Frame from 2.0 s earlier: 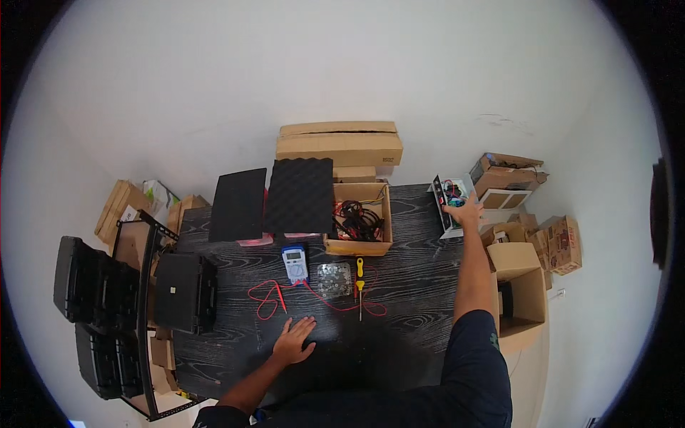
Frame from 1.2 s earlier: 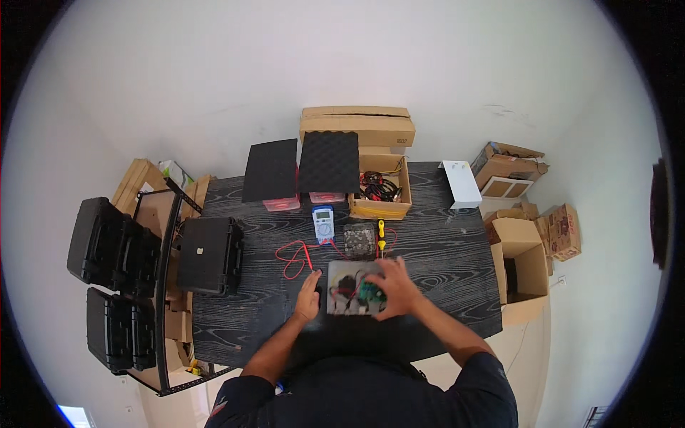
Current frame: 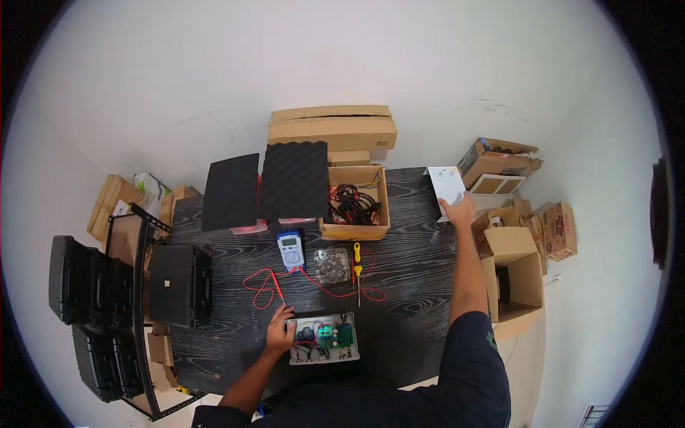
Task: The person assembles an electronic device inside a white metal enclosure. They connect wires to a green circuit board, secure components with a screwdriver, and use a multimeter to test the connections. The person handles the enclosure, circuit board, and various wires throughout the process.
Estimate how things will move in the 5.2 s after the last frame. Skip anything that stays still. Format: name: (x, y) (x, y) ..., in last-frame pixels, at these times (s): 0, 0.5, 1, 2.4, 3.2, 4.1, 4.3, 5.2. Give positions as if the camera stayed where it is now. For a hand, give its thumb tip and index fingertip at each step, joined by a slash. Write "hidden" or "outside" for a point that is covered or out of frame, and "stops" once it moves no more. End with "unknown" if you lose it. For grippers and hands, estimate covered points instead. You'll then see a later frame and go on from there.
white metal enclosure cover: (448, 190) (446, 195) (417, 250) (417, 258) stops
left hand: (294, 322)/(292, 315) (296, 324)/(292, 315) (298, 319)/(296, 312) (288, 305)/(297, 300) (300, 294)/(304, 289) (296, 294)/(300, 291) (296, 293)/(300, 291) (301, 300)/(301, 298)
right hand: (439, 202)/(468, 192) (435, 212)/(462, 192) (406, 271)/(435, 245) (344, 253)/(345, 251) (300, 306)/(300, 299) (348, 255)/(346, 253) (348, 256)/(347, 255) (316, 295)/(318, 292)

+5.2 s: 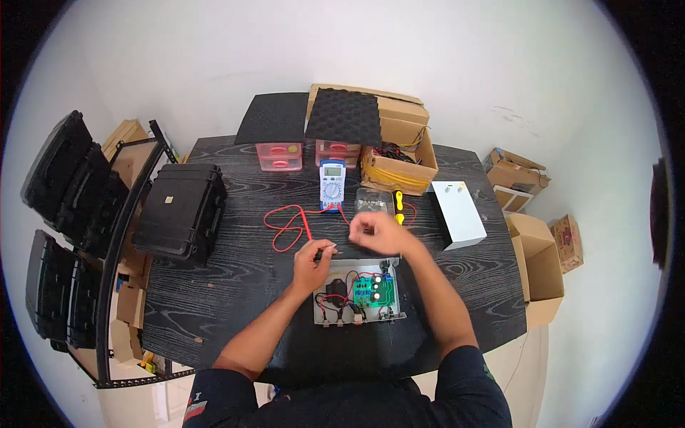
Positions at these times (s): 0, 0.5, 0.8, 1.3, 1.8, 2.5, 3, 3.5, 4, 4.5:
left hand: (331, 248)/(331, 245) (335, 253)/(335, 249) (334, 254)/(334, 249) (336, 258)/(331, 249) (336, 259)/(340, 249) (334, 283)/(335, 276) (331, 297)/(330, 277) (328, 309)/(331, 289) (330, 303)/(330, 283) (325, 288)/(324, 261)
right hand: (353, 238)/(355, 236) (341, 252)/(343, 251) (342, 252)/(342, 248) (343, 254)/(341, 249) (345, 248)/(344, 244) (354, 261)/(353, 247) (342, 302)/(341, 280) (345, 300)/(345, 287) stops

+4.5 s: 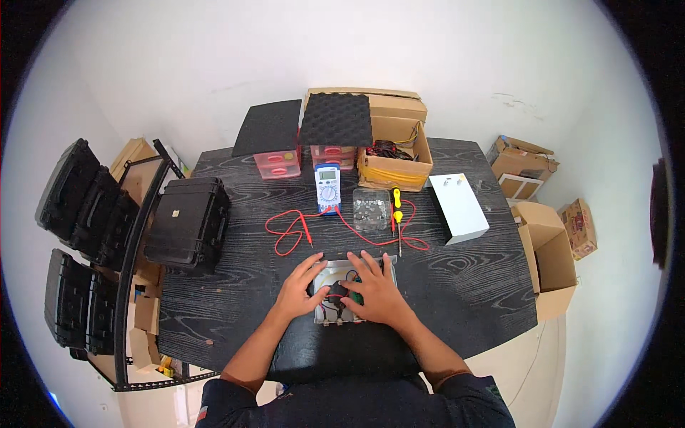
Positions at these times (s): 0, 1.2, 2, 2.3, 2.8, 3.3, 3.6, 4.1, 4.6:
open metal enclosure with green circuit board: (354, 291) (353, 297) (336, 278) (337, 279) (349, 243) (338, 248) stops
left hand: (327, 289)/(325, 263) (309, 338)/(325, 330) (368, 315)/(366, 304) (356, 312)/(359, 300) (354, 297)/(351, 268) (351, 289)/(340, 267) (351, 292)/(337, 272) (347, 277)/(348, 254) (348, 278)/(352, 256)
right hand: (344, 301)/(346, 286) (382, 304)/(388, 272) (337, 269)/(333, 239) (392, 251)/(385, 235) (346, 306)/(364, 263) (350, 294)/(351, 270) (348, 296)/(351, 272) (347, 297)/(351, 272) (367, 268)/(367, 242)

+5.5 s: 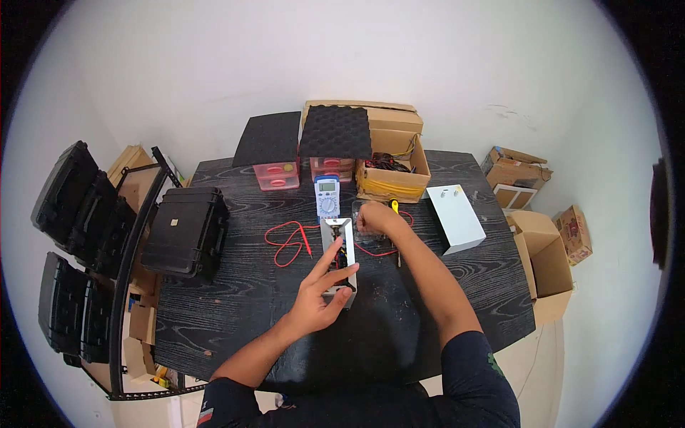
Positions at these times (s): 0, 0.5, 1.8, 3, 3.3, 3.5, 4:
right hand: (367, 229)/(363, 229) (372, 225)/(369, 226) (356, 280)/(365, 266) (354, 281)/(355, 273) stops

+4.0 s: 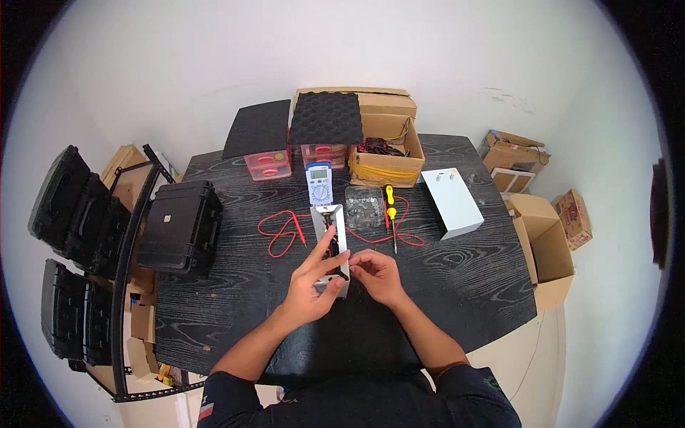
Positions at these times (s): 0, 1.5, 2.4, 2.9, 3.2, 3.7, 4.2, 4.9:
open metal enclosure with green circuit board: (331, 249) (330, 249) (330, 249) (330, 249) (335, 249) (346, 250) (357, 252) (342, 271)
left hand: (342, 278)/(346, 253) (343, 278)/(346, 253) (341, 278)/(345, 253) (342, 278)/(346, 254) (346, 278)/(349, 253) (350, 283)/(330, 214) (345, 293)/(326, 216) (339, 304)/(348, 236)
right hand: (351, 267)/(349, 262) (354, 271)/(350, 262) (352, 275)/(350, 262) (350, 270)/(351, 261) (351, 265)/(352, 262) (366, 252)/(363, 236) (398, 230)/(384, 227) (370, 203)/(369, 203)

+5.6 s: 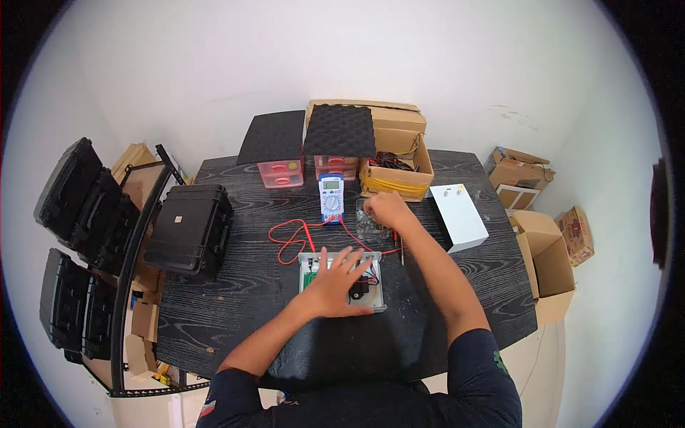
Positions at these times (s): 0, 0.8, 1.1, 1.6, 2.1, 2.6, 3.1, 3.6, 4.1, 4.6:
left hand: (368, 311)/(369, 260) (374, 312)/(374, 270) (373, 312)/(373, 271) (374, 312)/(372, 272) (374, 312)/(371, 274) (374, 312)/(371, 274) (374, 312)/(372, 273) (363, 271)/(364, 257) (359, 268)/(360, 273) (365, 274)/(365, 277)
right hand: (373, 211)/(371, 211) (394, 237)/(394, 231) (392, 212)/(396, 212) (390, 218)/(393, 214) (386, 209)/(381, 208) (385, 216)/(386, 212) (381, 220)/(386, 214) (360, 255)/(362, 253) (379, 218)/(379, 216) (381, 217)/(381, 217)

